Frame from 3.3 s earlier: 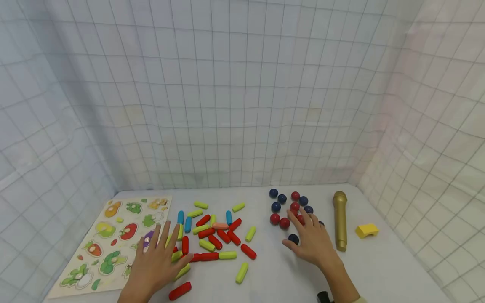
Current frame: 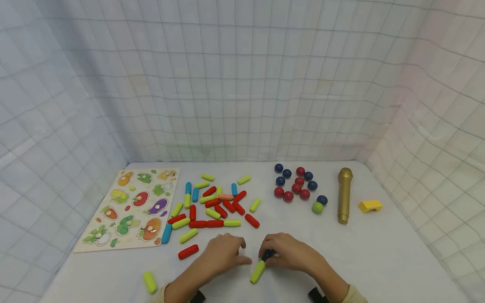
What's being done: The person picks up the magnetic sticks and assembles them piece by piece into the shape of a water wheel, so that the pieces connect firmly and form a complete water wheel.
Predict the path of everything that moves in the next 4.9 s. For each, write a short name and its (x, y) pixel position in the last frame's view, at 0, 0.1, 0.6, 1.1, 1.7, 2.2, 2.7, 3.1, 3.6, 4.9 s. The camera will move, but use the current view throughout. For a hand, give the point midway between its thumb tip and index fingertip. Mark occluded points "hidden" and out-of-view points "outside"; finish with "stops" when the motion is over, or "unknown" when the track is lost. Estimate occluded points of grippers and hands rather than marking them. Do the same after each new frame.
lime green magnetic stick: (258, 271) (260, 271) (273, 275) (275, 272) (274, 267) (273, 270) (277, 269) (279, 266) hidden hidden
lime green magnetic stick: (232, 223) (232, 223) (237, 223) (234, 226) (248, 255) (250, 259) (250, 267) (253, 269) (254, 269) (253, 276)
red magnetic stick: (188, 252) (188, 252) (188, 252) (188, 252) (188, 252) (188, 252) (188, 252) (188, 252) (207, 247) (250, 259)
left hand: (236, 250) (231, 239) (227, 225) (225, 231) (240, 258) (240, 262) unknown

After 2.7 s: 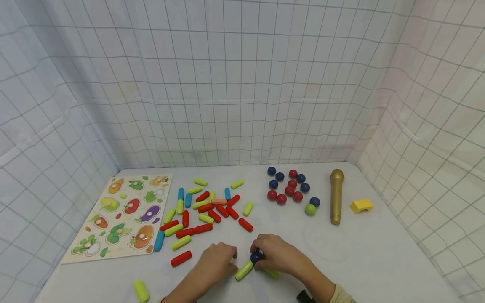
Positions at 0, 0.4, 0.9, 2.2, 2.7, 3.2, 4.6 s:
lime green magnetic stick: (271, 273) (274, 269) hidden hidden (261, 255) hidden (258, 247)
lime green magnetic stick: (244, 271) (247, 272) (248, 272) (247, 280) (255, 280) (257, 278) (268, 271)
red magnetic stick: (181, 258) (181, 258) (200, 252) (243, 262) (240, 269) (241, 269) (252, 273)
lime green magnetic stick: (142, 291) (142, 291) (142, 291) (142, 291) (142, 291) hidden (243, 261)

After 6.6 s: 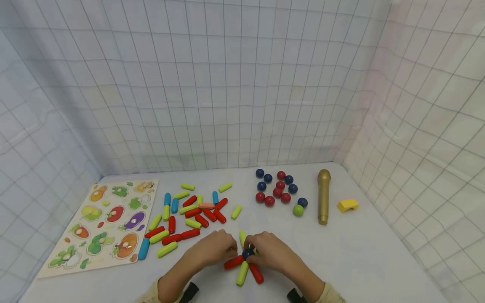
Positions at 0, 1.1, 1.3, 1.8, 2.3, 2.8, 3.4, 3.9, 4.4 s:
lime green magnetic stick: (243, 239) (244, 240) (242, 240) (239, 241) (235, 244) (232, 243) (228, 242) (218, 247) (218, 246)
lime green magnetic stick: (242, 274) (243, 276) (242, 276) (240, 277) (241, 278) (236, 281) (234, 282) (238, 282) (239, 281)
red magnetic stick: (233, 263) (233, 264) (233, 265) (230, 268) (230, 271) hidden hidden (222, 287) (224, 287)
lime green magnetic stick: (236, 212) (227, 243) (229, 251) (233, 255) (232, 257) hidden hidden hidden hidden
lime green magnetic ball: (299, 210) (299, 210) (299, 210) (299, 210) (299, 210) (299, 210) (298, 209) (283, 226) (263, 239)
right hand: (237, 257) (239, 259) (239, 259) (236, 260) (236, 261) (242, 260) (287, 211) (274, 227) (254, 240)

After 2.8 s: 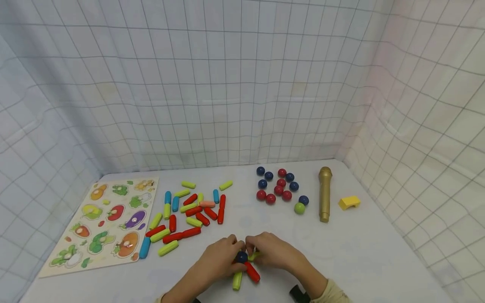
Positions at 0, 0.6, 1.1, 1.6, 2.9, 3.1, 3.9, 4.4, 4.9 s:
lime green magnetic stick: (233, 242) (229, 241) (220, 245) (220, 245) hidden hidden hidden hidden hidden
lime green magnetic stick: (254, 256) (255, 256) (250, 251) (249, 247) (238, 245) (235, 245) stops
red magnetic stick: (252, 272) (250, 274) (251, 269) (251, 266) (250, 260) (249, 259) (250, 256) stops
lime green magnetic stick: (237, 280) (236, 281) (239, 281) (241, 279) (248, 279) (249, 278) (252, 273) stops
red magnetic stick: hidden hidden (223, 285) (226, 286) (235, 290) (237, 290) (243, 288) stops
lime green magnetic stick: hidden hidden hidden hidden hidden (219, 293) (228, 291) stops
lime green magnetic ball: (299, 208) (300, 207) (284, 224) (264, 238) (240, 233) (236, 234) (233, 235) stops
dark blue magnetic ball: (304, 200) (304, 200) (304, 200) (304, 200) hidden hidden (291, 217) (264, 235) (258, 241)
left hand: (237, 260) (240, 260) (235, 266) (235, 264) (240, 277) (239, 276) (241, 273) stops
right hand: (243, 258) (288, 209) (275, 226) (255, 239) (286, 200) (294, 198) (280, 221) (256, 241) (249, 248)

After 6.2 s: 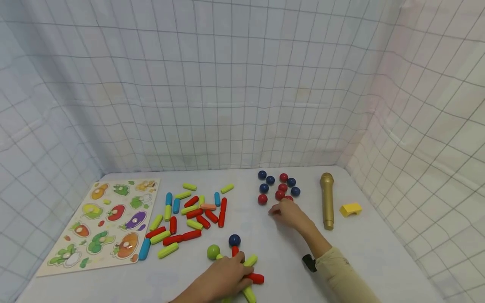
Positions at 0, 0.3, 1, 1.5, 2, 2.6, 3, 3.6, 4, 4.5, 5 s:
lime green magnetic stick: hidden hidden hidden hidden hidden hidden hidden hidden hidden (229, 300) (247, 295)
lime green magnetic stick: (220, 258) (220, 257) (220, 256) (220, 256) (218, 258) (213, 263) (211, 263) (211, 263) (210, 263) hidden hidden
red magnetic stick: (235, 251) (236, 250) (236, 250) (235, 249) (233, 250) (226, 252) (225, 251) (225, 251) (226, 251) (223, 251) (212, 265)
lime green magnetic stick: (251, 262) (251, 260) (251, 258) (250, 257) (249, 255) (243, 253) (243, 252) (243, 252) (243, 253) (241, 251) (230, 253)
red magnetic stick: (255, 279) (256, 277) (256, 276) (256, 274) (255, 272) (252, 269) (252, 267) (253, 267) (254, 267) (251, 265) hidden
lime green magnetic stick: (249, 295) (250, 294) (250, 294) (253, 292) (254, 291) (253, 290) (253, 290) (253, 291) (251, 289) (250, 284) (257, 269)
lime green magnetic ball: (214, 252) (214, 252) (214, 251) (214, 251) (211, 255) (204, 260) (203, 261) (203, 260) (204, 260) (201, 264) hidden
dark blue magnetic ball: (234, 241) (234, 240) (234, 240) (235, 238) (231, 240) (223, 242) (222, 242) (222, 242) (223, 243) (219, 244) (205, 263)
red magnetic ball: (274, 218) (275, 223) (262, 243) (260, 246) (255, 244) (248, 242) (248, 242) (248, 243) (248, 243) (245, 242) (227, 243)
red magnetic ball: (289, 199) (289, 199) (289, 199) (289, 199) (289, 199) (289, 199) (284, 220) (273, 254) (265, 261) (262, 259) (249, 244)
right hand: (264, 216) (265, 226) (253, 245) (250, 250) (248, 237) (280, 202) (273, 221) (260, 257) (253, 266) (263, 209) (269, 197)

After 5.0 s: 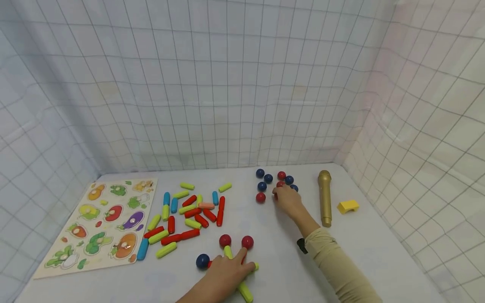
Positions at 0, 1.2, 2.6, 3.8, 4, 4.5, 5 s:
lime green magnetic stick: (246, 293) (247, 294) (250, 282) (249, 258) (249, 257) (250, 256) hidden
red magnetic stick: (210, 264) (211, 264) hidden (225, 296) (224, 297) (224, 297) (227, 288)
lime green magnetic stick: (228, 252) (227, 251) (224, 247) hidden hidden hidden (219, 273)
red magnetic stick: hidden (243, 251) (239, 247) hidden hidden hidden (222, 259)
lime green magnetic stick: (255, 267) (252, 266) (251, 258) (231, 244) (230, 243) (231, 244) (232, 249)
lime green magnetic ball: hidden hidden hidden (246, 302) (246, 302) outside (257, 297)
dark blue magnetic ball: (203, 262) (202, 262) (199, 265) (218, 302) stops
red magnetic ball: (225, 242) (225, 241) (219, 242) (199, 273) (198, 273) (198, 273) (201, 278)
red magnetic ball: (247, 242) (248, 243) (241, 237) (209, 250) stops
red magnetic ball: (276, 195) (272, 250) (260, 249) (229, 236) stops
red magnetic ball: (261, 198) (261, 198) (261, 200) (270, 237) (268, 239) (261, 246) (263, 247)
left hand: (241, 279) (246, 282) (237, 274) (239, 276) (239, 276) (239, 274) (207, 210)
right hand: (266, 196) (257, 254) (253, 202) (259, 241) (257, 242) (249, 251) (224, 272)

